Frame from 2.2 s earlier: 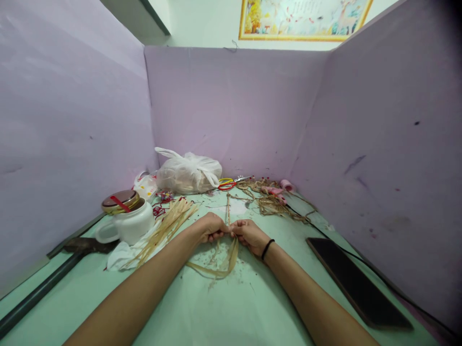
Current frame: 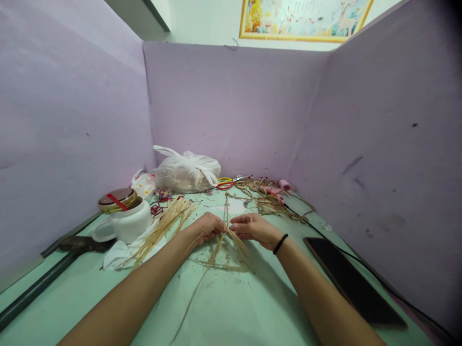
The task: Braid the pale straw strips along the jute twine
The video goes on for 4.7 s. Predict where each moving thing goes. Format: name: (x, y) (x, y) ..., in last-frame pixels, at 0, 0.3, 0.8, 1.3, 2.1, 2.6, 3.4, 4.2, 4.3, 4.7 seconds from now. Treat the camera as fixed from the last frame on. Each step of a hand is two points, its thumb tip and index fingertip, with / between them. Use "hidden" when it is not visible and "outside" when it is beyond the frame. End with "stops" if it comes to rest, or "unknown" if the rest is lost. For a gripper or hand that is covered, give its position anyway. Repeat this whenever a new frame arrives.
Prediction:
braid of pale straw strips on jute twine: (226, 232) (223, 234) (225, 237) (223, 234) (226, 237) (219, 238) stops
left hand: (228, 230)/(223, 230) (224, 231)/(224, 230) (227, 236)/(225, 239) (223, 222)/(221, 227) (226, 235)/(223, 235) (225, 233)/(217, 233) (227, 231)/(219, 233) (223, 235)/(219, 236) stops
right hand: (231, 231)/(233, 229) (225, 231)/(226, 234) (228, 233)/(229, 234) (225, 231)/(230, 232) (231, 237)/(232, 239) (238, 255)/(241, 256) (228, 236)/(230, 235) stops

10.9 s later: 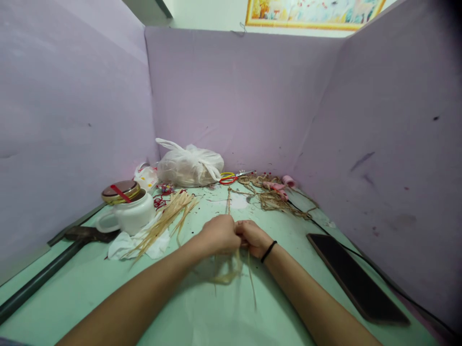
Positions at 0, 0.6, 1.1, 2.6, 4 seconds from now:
braid of pale straw strips on jute twine: (233, 240) (233, 235) (229, 238) (228, 233) (227, 233)
left hand: (234, 239)/(230, 237) (232, 234)/(230, 235) (229, 232)/(225, 231) (226, 221)/(223, 230) (229, 233)/(223, 234)
right hand: (232, 234)/(237, 232) (233, 235)/(233, 233) (233, 239)/(232, 244) (229, 233)/(232, 234) (236, 224)/(238, 229)

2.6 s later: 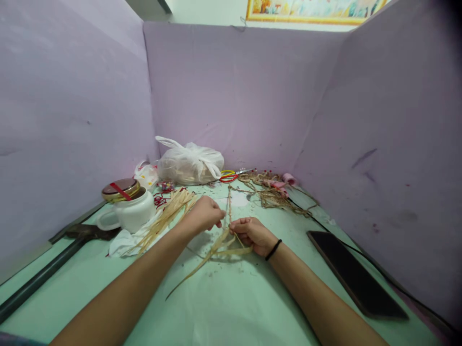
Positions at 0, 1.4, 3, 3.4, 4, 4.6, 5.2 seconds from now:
left hand: (227, 219)/(224, 228) (229, 231)/(223, 231) (233, 234)/(231, 234) (231, 237)/(226, 237) (230, 233)/(224, 233) (228, 234)/(226, 236) (231, 243)/(230, 244)
right hand: (230, 230)/(232, 232) (237, 222)/(238, 227) (231, 232)/(231, 233) (236, 236)/(236, 240) (236, 230)/(238, 236) (233, 234)/(237, 235) (235, 236)/(239, 235)

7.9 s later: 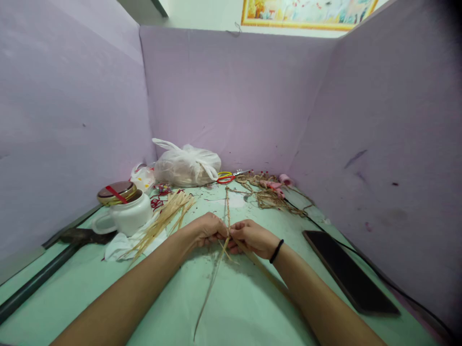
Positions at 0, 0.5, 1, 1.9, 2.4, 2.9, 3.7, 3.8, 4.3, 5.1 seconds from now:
single pale straw strip: hidden hidden hidden (198, 232) hidden hidden (196, 239) (196, 239) (192, 258) (193, 257)
left hand: (231, 236)/(220, 236) (219, 239)/(220, 242) (185, 200)/(186, 200) (194, 218)/(196, 219) (192, 203)/(194, 202) unknown

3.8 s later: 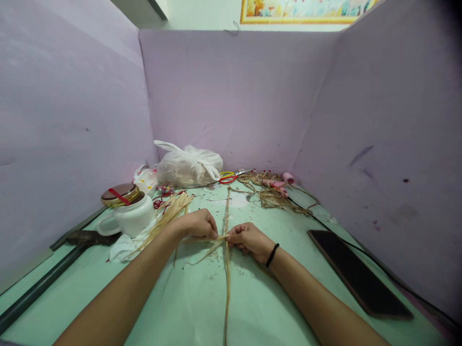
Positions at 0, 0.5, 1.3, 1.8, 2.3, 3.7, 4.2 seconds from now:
single pale straw strip: (199, 240) (194, 259) (196, 258) (197, 258) (197, 259) stops
left hand: (214, 238)/(214, 241) (224, 243)/(221, 242) (215, 244)/(216, 242) (220, 242)/(222, 240) (221, 239)/(221, 238) (221, 240)/(221, 242) (222, 236)/(222, 238)

